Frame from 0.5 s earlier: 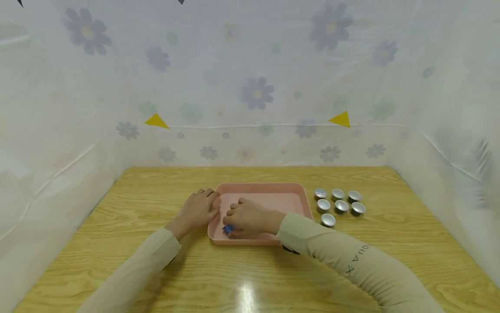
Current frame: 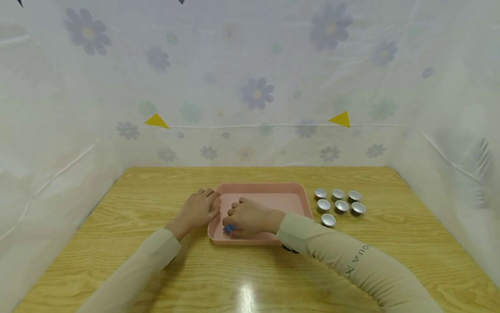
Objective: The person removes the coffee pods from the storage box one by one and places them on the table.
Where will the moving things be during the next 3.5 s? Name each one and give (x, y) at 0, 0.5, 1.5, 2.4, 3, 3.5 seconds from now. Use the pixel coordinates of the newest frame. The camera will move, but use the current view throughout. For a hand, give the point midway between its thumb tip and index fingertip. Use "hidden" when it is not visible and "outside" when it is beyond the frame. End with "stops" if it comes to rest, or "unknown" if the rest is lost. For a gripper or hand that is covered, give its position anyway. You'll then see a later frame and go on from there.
blue coffee pod with silver lid: (229, 229) (230, 230) (231, 231) (245, 222) (258, 217) (274, 213)
right hand: (231, 233) (232, 235) (230, 236) (241, 224) (256, 220) (269, 216)

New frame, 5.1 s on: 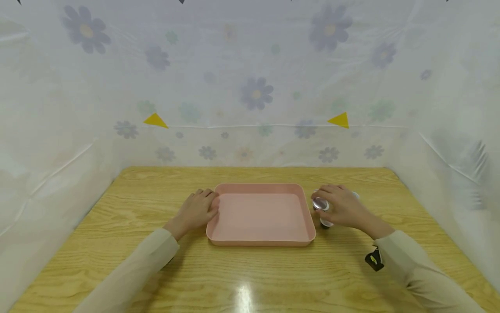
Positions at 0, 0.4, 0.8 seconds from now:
blue coffee pod with silver lid: (320, 204) (332, 206) (341, 210)
right hand: (316, 206) (328, 207) (335, 211)

